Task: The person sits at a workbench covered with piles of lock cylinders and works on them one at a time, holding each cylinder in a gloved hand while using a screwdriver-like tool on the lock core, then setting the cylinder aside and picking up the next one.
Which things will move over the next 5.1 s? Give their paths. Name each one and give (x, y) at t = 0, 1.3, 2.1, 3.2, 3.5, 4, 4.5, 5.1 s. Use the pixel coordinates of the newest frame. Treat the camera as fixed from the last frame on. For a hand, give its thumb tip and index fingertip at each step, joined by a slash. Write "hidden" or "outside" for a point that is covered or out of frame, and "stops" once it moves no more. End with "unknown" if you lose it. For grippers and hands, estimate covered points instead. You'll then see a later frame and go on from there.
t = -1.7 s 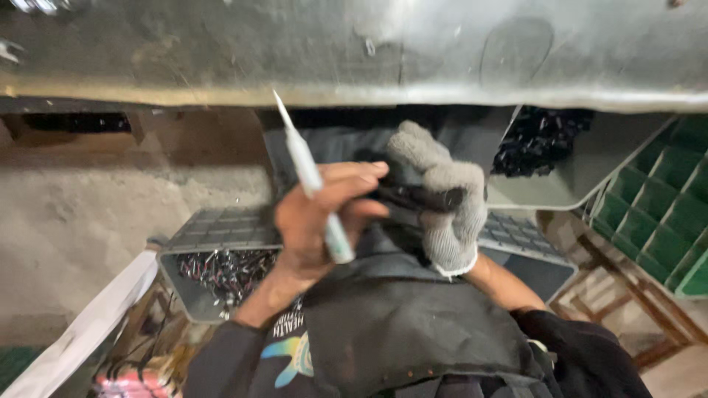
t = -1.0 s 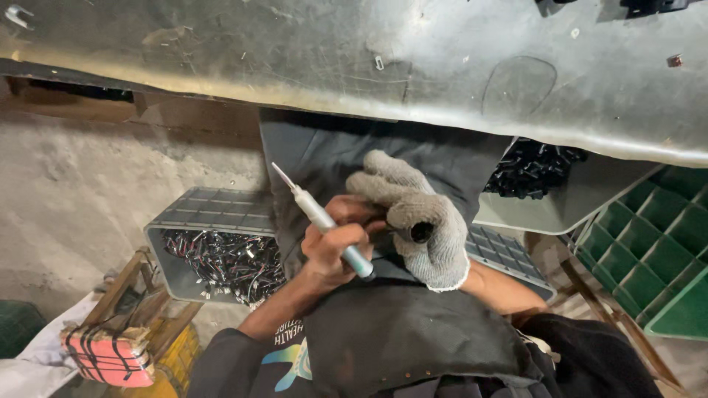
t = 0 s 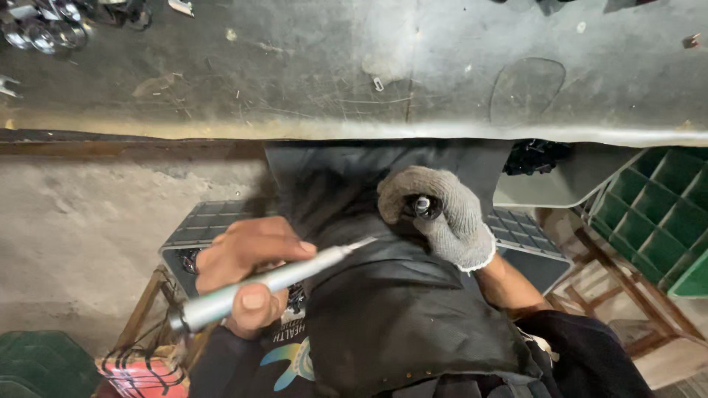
grey pen-shaped screwdriver: (271, 282) (356, 280) (328, 274) (372, 291) (368, 256) (299, 312) (344, 288) (219, 228)
black lock cylinder: (421, 207) (418, 231) (436, 253) hidden hidden (436, 257) (417, 227) (377, 164)
left hand: (254, 283)/(298, 240) (388, 254)/(392, 248) (369, 259)/(371, 261) (401, 273)/(387, 263) (404, 270)/(383, 262) (354, 310)/(356, 281) (399, 256)/(385, 258) (197, 214)/(254, 210)
right hand: (412, 213)/(396, 187) (403, 235)/(391, 206) (416, 255)/(414, 249) (413, 258)/(409, 242) (410, 264)/(403, 248) (417, 257)/(407, 245) (409, 250)/(397, 227) (383, 181)/(365, 145)

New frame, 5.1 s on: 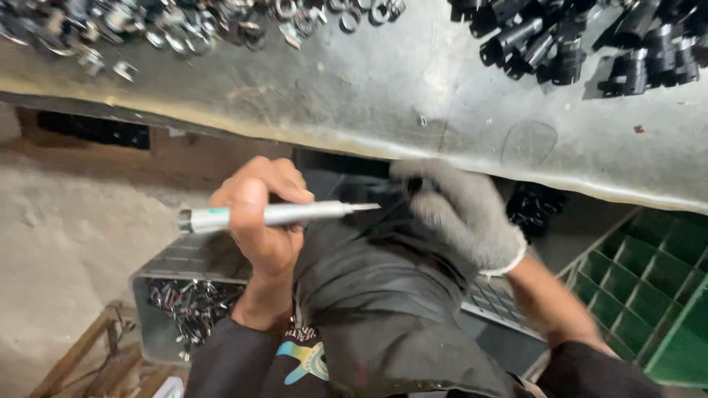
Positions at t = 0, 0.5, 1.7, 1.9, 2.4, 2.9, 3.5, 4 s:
grey pen-shaped screwdriver: (277, 214) (287, 221) (428, 217) (402, 212) (428, 200) (443, 217) (417, 200) (410, 205)
black lock cylinder with blue core: (568, 61) (568, 61) (568, 61) (568, 61) (569, 167) (522, 211) (474, 208) (467, 225)
pair of black-headed keys on a ring: hidden hidden hidden hidden (497, 160) (466, 203) (429, 195) (429, 206)
small chrome ring cap: hidden hidden hidden hidden (552, 143) (501, 204) hidden hidden
left hand: (269, 195)/(304, 209) (272, 191)/(305, 208) (443, 198)/(443, 198) (421, 198)/(420, 202) (447, 203)/(445, 181) (481, 217)/(492, 182) (448, 201)/(439, 179) (450, 210)/(439, 187)
right hand: (417, 200)/(405, 170) outside (643, 189)/(675, 190) (550, 111)/(613, 84) (532, 159)/(586, 145) (494, 224)/(516, 183) (445, 208)/(476, 183) (438, 226)/(465, 185)

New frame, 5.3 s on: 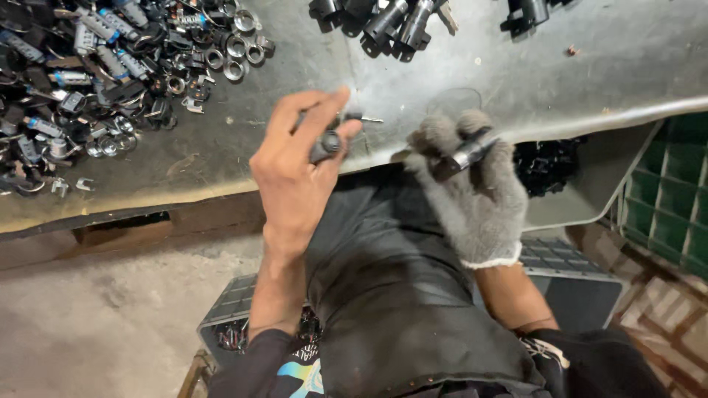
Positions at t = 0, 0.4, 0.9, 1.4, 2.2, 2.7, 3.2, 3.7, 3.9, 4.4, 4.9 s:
grey pen-shaped screwdriver: (326, 145) (325, 214) (378, 212) (380, 199) (378, 191) (360, 181) (378, 188) (396, 197) (399, 200) (404, 190) (409, 185)
black lock cylinder with blue core: (468, 153) (444, 153) (446, 148) (440, 164) (442, 157) (453, 155) (434, 150) (445, 159) (446, 162) (442, 160) (438, 157)
pair of black-headed keys on a ring: (348, 119) (338, 79) stops
small chrome ring cap: (458, 160) (440, 159) (446, 151) (444, 155) (442, 162) (439, 155) (430, 150) (445, 155) hidden hidden hidden
left hand: (348, 134)/(332, 112) (282, 208)/(322, 187) (369, 219)/(377, 187) (366, 205)/(380, 182) (354, 199)/(379, 177) (350, 184)/(343, 182) (376, 198)/(386, 163) (392, 213)/(404, 178) (392, 218)/(405, 183) (408, 197)/(407, 165) (404, 193)/(408, 163)
right hand: (518, 148)/(473, 139) (473, 143)/(439, 138) (474, 136)/(440, 127) (468, 140)/(437, 135) (460, 137)/(430, 152) (425, 175)/(427, 137) (418, 174)/(414, 142) (415, 161)/(417, 152) (415, 155)/(413, 158) (426, 136)/(423, 146) (440, 142)/(436, 129)

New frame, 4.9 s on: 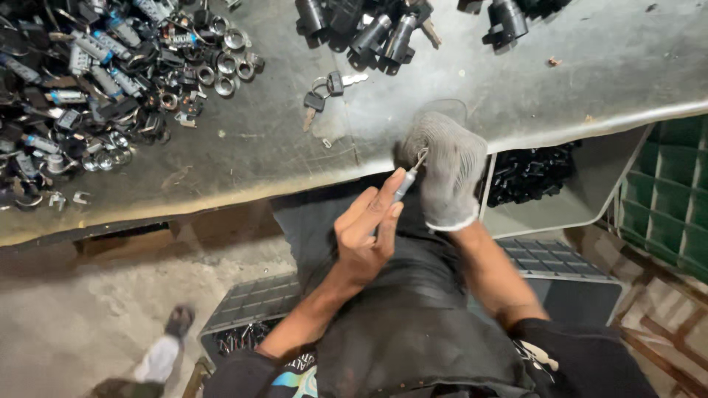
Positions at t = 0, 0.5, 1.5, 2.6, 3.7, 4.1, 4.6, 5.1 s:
grey pen-shaped screwdriver: (398, 193) (361, 207) (351, 163) (288, 152) (341, 185) (369, 190) (361, 194) (318, 187)
black lock cylinder with blue core: (424, 168) (420, 165) hidden hidden (416, 176) (413, 181) (417, 196) (416, 213)
pair of black-headed keys on a ring: (325, 92) (325, 92) (325, 92) (324, 89) (373, 175) (389, 189) (387, 197) (370, 183)
small chrome ring cap: hidden (415, 162) hidden hidden (360, 89) stops
left hand: (393, 201)/(396, 173) (376, 204)/(379, 170) (358, 165)/(362, 137) (293, 151)/(281, 122) (356, 179)/(348, 163) (383, 190)/(379, 177) (392, 201)/(380, 184) (307, 210)/(296, 185)
right hand: (427, 151)/(424, 139) (424, 176)/(400, 177) (406, 105)/(399, 126) (343, 104)/(349, 69) (399, 182)/(401, 158) (401, 181)/(406, 150) (399, 212)/(411, 168) (407, 229)/(394, 196)

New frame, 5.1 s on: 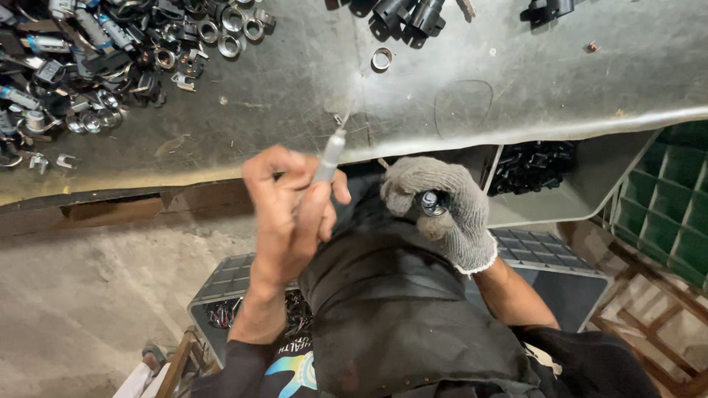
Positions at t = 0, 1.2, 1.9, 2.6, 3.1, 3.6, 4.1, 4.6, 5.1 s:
grey pen-shaped screwdriver: (326, 166) (322, 250) (358, 213) (366, 212) (354, 207) (365, 206) (367, 211) (236, 267) (350, 243)
black lock cylinder with blue core: (433, 202) (428, 210) (420, 212) (422, 214) (420, 211) hidden hidden hidden hidden
left hand: (313, 190)/(303, 162) (345, 276)/(358, 221) (406, 220)/(395, 202) (413, 218)/(398, 205) (403, 219)/(396, 206) (407, 213)/(396, 206) (407, 225)/(380, 217) (277, 269)/(298, 213) (331, 253)/(384, 264)
right hand: (422, 219)/(410, 182) (399, 217)/(405, 187) (403, 221)/(403, 191) (402, 223)/(400, 194) (404, 217)/(405, 193) (404, 225)/(404, 200) (386, 223)/(397, 208) (436, 233)/(409, 241) (449, 215)/(413, 267)

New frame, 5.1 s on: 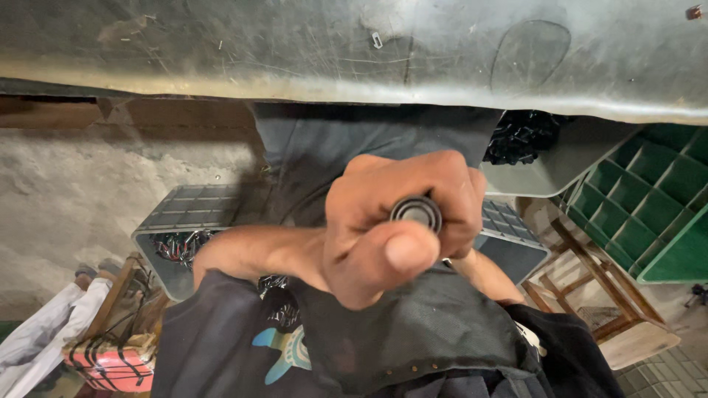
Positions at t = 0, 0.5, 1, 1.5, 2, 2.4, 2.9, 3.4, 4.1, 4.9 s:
grey pen-shaped screwdriver: (416, 217) (413, 193) (435, 196) (406, 194) (457, 157) (302, 292) (192, 141) (171, 159) (426, 359) (415, 137)
black lock cylinder with blue core: hidden hidden hidden hidden hidden hidden (435, 129) (486, 136) (547, 144) hidden
left hand: (411, 236)/(442, 246) (425, 224)/(444, 220) (438, 230)/(444, 225) (402, 222)/(425, 224) (470, 182)/(466, 191) (371, 297)/(400, 231) (136, 146)/(237, 159) (128, 155)/(205, 164) (381, 370)/(450, 389) (451, 169)/(422, 153)
right hand: (505, 189)/(456, 247) (494, 171)/(452, 221) (510, 176)/(466, 221) (520, 181)/(444, 216) (472, 187)/(414, 181) (395, 200)/(390, 175) (416, 148)/(408, 95) unknown

